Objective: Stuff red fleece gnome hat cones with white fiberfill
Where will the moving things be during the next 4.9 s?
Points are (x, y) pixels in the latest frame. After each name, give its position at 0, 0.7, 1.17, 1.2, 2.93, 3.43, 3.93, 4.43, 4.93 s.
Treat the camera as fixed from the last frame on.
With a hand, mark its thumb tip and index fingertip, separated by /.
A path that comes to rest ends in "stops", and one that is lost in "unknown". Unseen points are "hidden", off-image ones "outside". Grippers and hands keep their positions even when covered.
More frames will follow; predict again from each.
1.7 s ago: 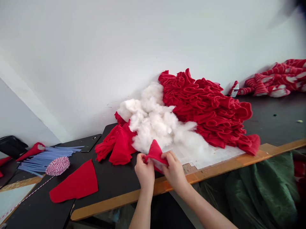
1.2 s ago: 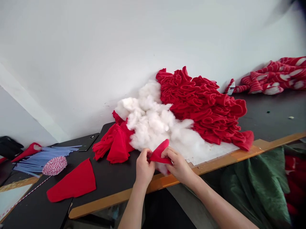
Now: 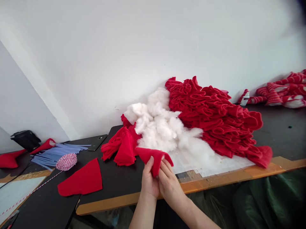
red fleece hat cone: (154, 158) (160, 156) (166, 156) (166, 155) (151, 163) (138, 161) (144, 162) (153, 160) (150, 165)
white fiberfill wad: hidden (164, 168) (165, 168) (165, 166) (158, 163) (145, 163) (150, 163) (166, 163) (163, 166)
right hand: (160, 170)/(152, 163) (168, 165)/(163, 156) (175, 162)/(169, 156) (174, 162)/(169, 156) (160, 168)/(154, 162) (180, 143)/(179, 142) (158, 166)/(155, 169) (164, 160)/(159, 158) (164, 162)/(161, 163)

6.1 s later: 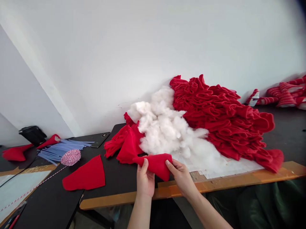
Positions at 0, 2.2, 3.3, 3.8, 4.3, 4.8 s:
red fleece hat cone: (156, 164) (18, 165) stops
red fleece hat cone: hidden hidden (116, 144) (116, 144) (123, 137) (160, 164)
left hand: (146, 158)/(145, 155) (79, 189)/(85, 179) (124, 163)/(123, 157) (123, 158)/(124, 158) (125, 146)/(123, 146) (173, 171)/(175, 176)
right hand: (166, 160)/(162, 162) (141, 188)/(141, 183) (215, 217)/(202, 210) (188, 156)/(179, 149) (188, 164)/(180, 165) (167, 167)/(161, 173)

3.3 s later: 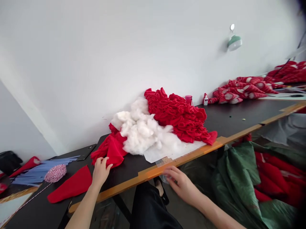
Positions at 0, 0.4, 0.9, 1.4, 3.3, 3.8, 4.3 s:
red fleece hat cone: (101, 151) (101, 151) (107, 142) (137, 156) (143, 170) (141, 167) (131, 172)
left hand: (109, 163)/(109, 160) (108, 160)/(109, 161) (109, 148)/(107, 148) (143, 155)/(145, 159) (128, 153)/(129, 151) (129, 153)/(131, 152) (123, 155)/(126, 154)
right hand: (169, 177)/(162, 176) (160, 148)/(154, 144) (159, 153)/(155, 155) (140, 154)/(137, 161) unknown

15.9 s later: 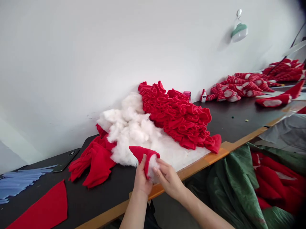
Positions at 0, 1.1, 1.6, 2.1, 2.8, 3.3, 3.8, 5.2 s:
red fleece hat cone: (145, 157) (132, 160) (127, 159) (127, 162) (133, 169) (126, 166) (128, 167) (131, 172)
white fiberfill wad: (153, 168) hidden (140, 167) (136, 164) (135, 170) (130, 162) (132, 164) (135, 179)
left hand: (146, 154)/(151, 155) (136, 160)/(138, 154) (136, 160)/(133, 157) (132, 160)/(134, 156) (130, 174)/(127, 168) (129, 166)/(127, 154) (128, 165)/(128, 158) (128, 173)/(125, 171)
right hand: (156, 170)/(152, 172) (144, 167)/(138, 164) (142, 162)/(138, 163) (144, 164)/(141, 153) (144, 169)/(139, 160) (139, 162)/(133, 154) (137, 171)/(131, 158) (140, 169)/(133, 163)

